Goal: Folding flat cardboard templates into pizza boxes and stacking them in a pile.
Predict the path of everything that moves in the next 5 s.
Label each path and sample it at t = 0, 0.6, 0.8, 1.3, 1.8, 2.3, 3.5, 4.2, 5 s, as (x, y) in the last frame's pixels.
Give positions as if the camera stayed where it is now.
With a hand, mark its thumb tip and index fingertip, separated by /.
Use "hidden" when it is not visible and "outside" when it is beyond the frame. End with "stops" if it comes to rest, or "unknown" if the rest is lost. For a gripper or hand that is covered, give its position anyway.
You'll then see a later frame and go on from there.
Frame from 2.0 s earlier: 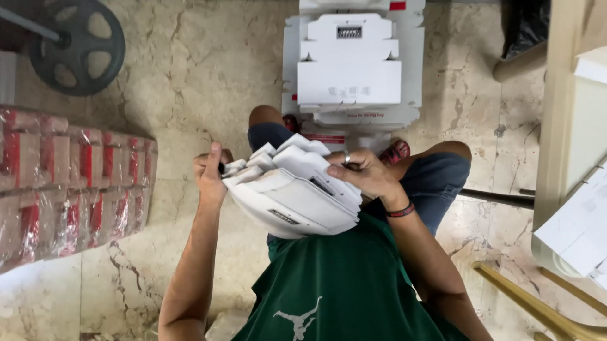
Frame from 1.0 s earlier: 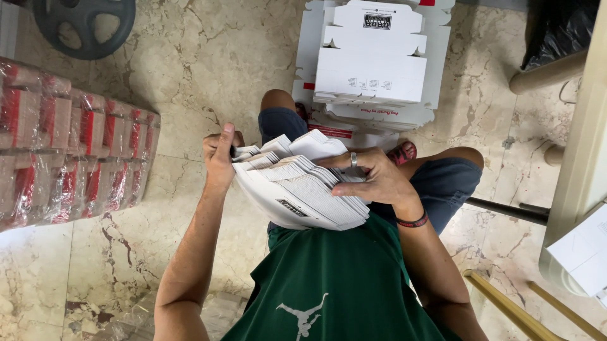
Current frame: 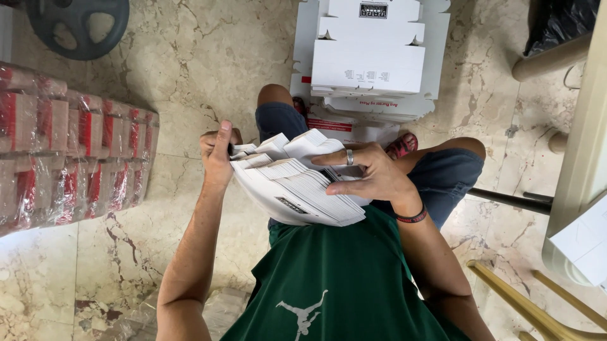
right hand: (328, 191)/(315, 163) (330, 184)/(317, 162) (330, 173)/(316, 153) (325, 191)/(317, 163) (327, 189)/(317, 163) (323, 182)/(308, 165) (329, 170)/(316, 158) (322, 196)/(314, 166) (328, 165)/(308, 160)

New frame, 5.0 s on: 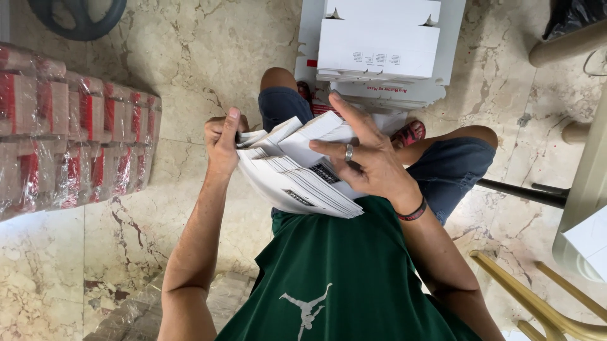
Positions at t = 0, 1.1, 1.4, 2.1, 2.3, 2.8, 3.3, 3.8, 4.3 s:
right hand: (333, 153)/(312, 148) (327, 153)/(307, 153) (315, 197)/(307, 153) (316, 187)/(306, 157) (320, 157)/(301, 153) (311, 192)/(301, 155) (313, 188)/(300, 157) (314, 166)/(303, 156) (308, 203)/(299, 157)

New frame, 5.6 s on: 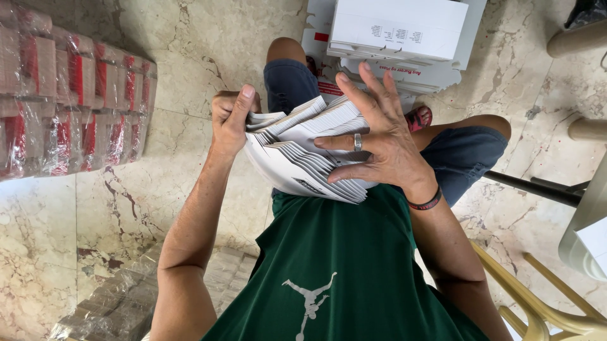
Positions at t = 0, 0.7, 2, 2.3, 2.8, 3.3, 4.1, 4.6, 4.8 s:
stack of flat white pizza box templates: (309, 152) (316, 142) (436, 165) outside outside outside outside outside outside
left hand: (249, 88)/(244, 124) (254, 82)/(282, 93) (390, 131)/(403, 97) outside unknown
right hand: (324, 180)/(316, 142) (332, 175)/(347, 159) outside outside outside outside outside outside outside

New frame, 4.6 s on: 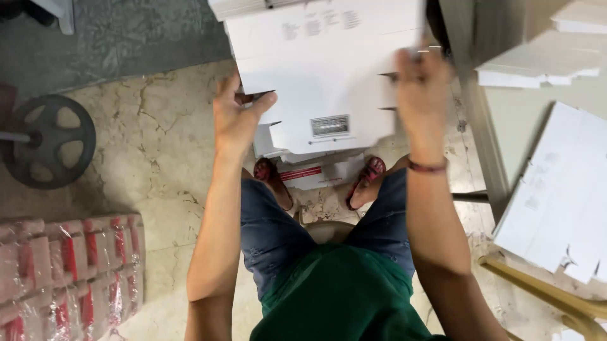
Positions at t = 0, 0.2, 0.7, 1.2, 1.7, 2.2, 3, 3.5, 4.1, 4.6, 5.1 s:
stack of flat white pizza box templates: (324, 71) (292, 93) (294, 91) (298, 87) (323, 132) (301, 99) (297, 97) (300, 100) (301, 100) (299, 97) (299, 104)
left hand: (273, 95)/(257, 72) (259, 107)/(252, 94) (262, 104)/(256, 94) (265, 99)/(257, 85) (273, 150)/(277, 147) (298, 159)/(305, 159) (301, 152)/(310, 158) (256, 65)/(252, 68) (268, 113)/(256, 95) (274, 115)/(259, 105) (275, 123)/(260, 110)
right hand: (402, 52)/(403, 57) (344, 72)/(342, 79) (342, 71)/(344, 80) (348, 67)/(355, 73) (369, 98)/(364, 101) (284, 52)/(278, 50) (280, 50)/(270, 41) (344, 88)/(343, 108) (344, 92)/(345, 103) (337, 88)/(341, 99) (342, 100)/(347, 109)

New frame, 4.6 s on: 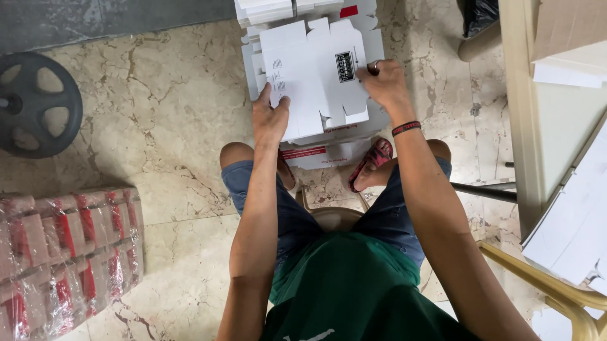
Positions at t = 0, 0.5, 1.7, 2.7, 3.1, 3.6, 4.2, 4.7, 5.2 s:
left hand: (285, 97)/(267, 84) (285, 105)/(268, 89) (300, 127)/(313, 107) (294, 134)/(313, 100) (296, 134)/(313, 98) (303, 133)/(314, 99) (296, 133)/(313, 99) stops
right hand: (357, 69)/(361, 82) (359, 80)/(362, 90) (317, 136)/(320, 137) (319, 133)/(321, 140) (318, 133)/(320, 145) (313, 127)/(308, 132) (310, 125)/(311, 131) (313, 122)/(317, 136) (310, 122)/(316, 136)

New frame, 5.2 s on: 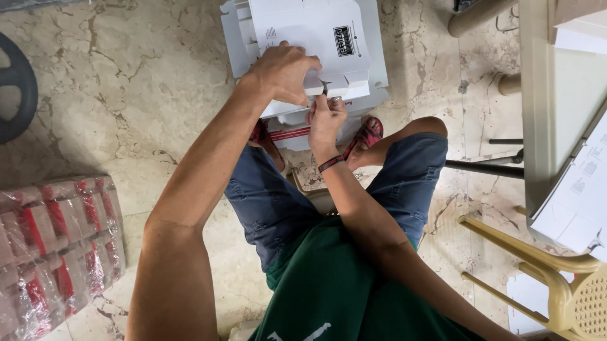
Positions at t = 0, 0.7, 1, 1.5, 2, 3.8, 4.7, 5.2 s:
stack of flat white pizza box templates: (309, 43) (309, 48) (318, 55) stops
small white cardboard scrap: hidden (309, 168) (530, 271) outside outside hidden outside hidden
left hand: (302, 102)/(319, 69) (303, 111)/(320, 73) (302, 119)/(320, 74) (320, 124)/(304, 88) (571, 167)/outside outside outside outside
right hand: (315, 96)/(322, 111) (301, 170)/(316, 187) (560, 292)/(549, 282) outside outside outside outside outside

